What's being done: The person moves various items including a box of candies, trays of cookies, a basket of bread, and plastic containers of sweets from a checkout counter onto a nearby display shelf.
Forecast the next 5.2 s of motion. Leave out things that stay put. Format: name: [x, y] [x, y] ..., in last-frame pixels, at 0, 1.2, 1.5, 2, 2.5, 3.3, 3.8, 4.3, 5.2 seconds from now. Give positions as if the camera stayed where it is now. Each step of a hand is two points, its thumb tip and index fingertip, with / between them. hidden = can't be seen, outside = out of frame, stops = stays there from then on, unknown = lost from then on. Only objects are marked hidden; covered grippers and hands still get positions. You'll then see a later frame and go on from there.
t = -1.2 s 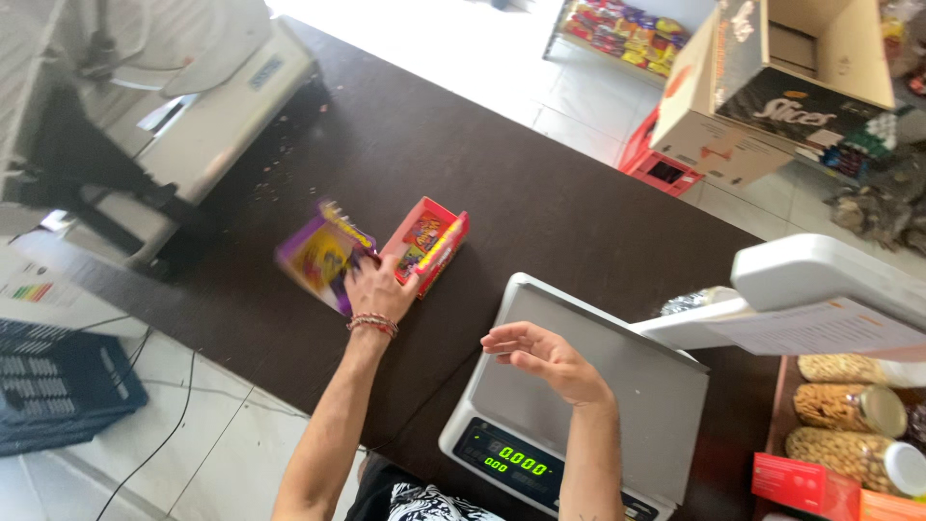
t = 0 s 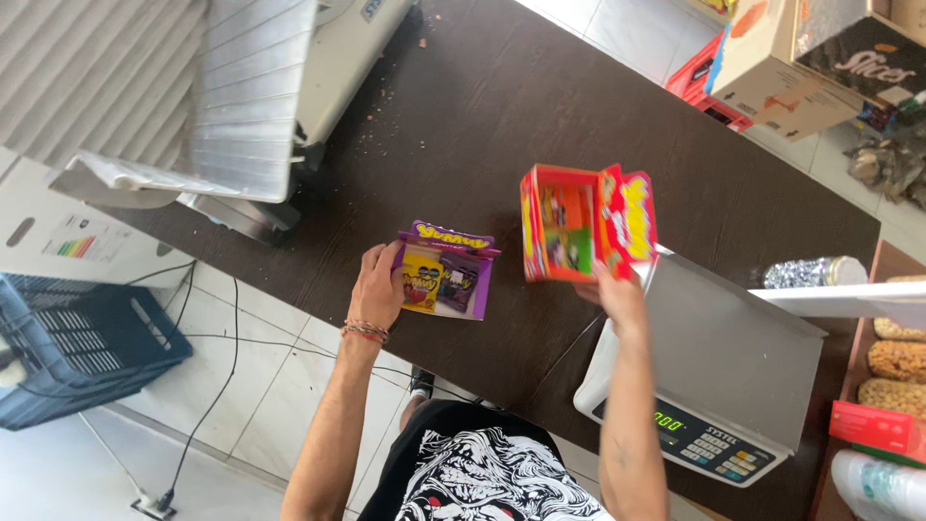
red Yummy candy box: [582, 224] [450, 264] [447, 276] [400, 338] [213, 366] outside outside outside outside
left hand: [399, 269]/[400, 241] [414, 277]/[398, 252] [405, 294]/[393, 275] [360, 381]/[334, 353] [172, 422]/[142, 402] outside outside outside outside
right hand: [590, 259]/[600, 254] [460, 301]/[499, 261] [456, 324]/[487, 276] [418, 389]/[431, 324] [245, 411]/[256, 328] outside/[10, 201] outside outside outside/[56, 6]

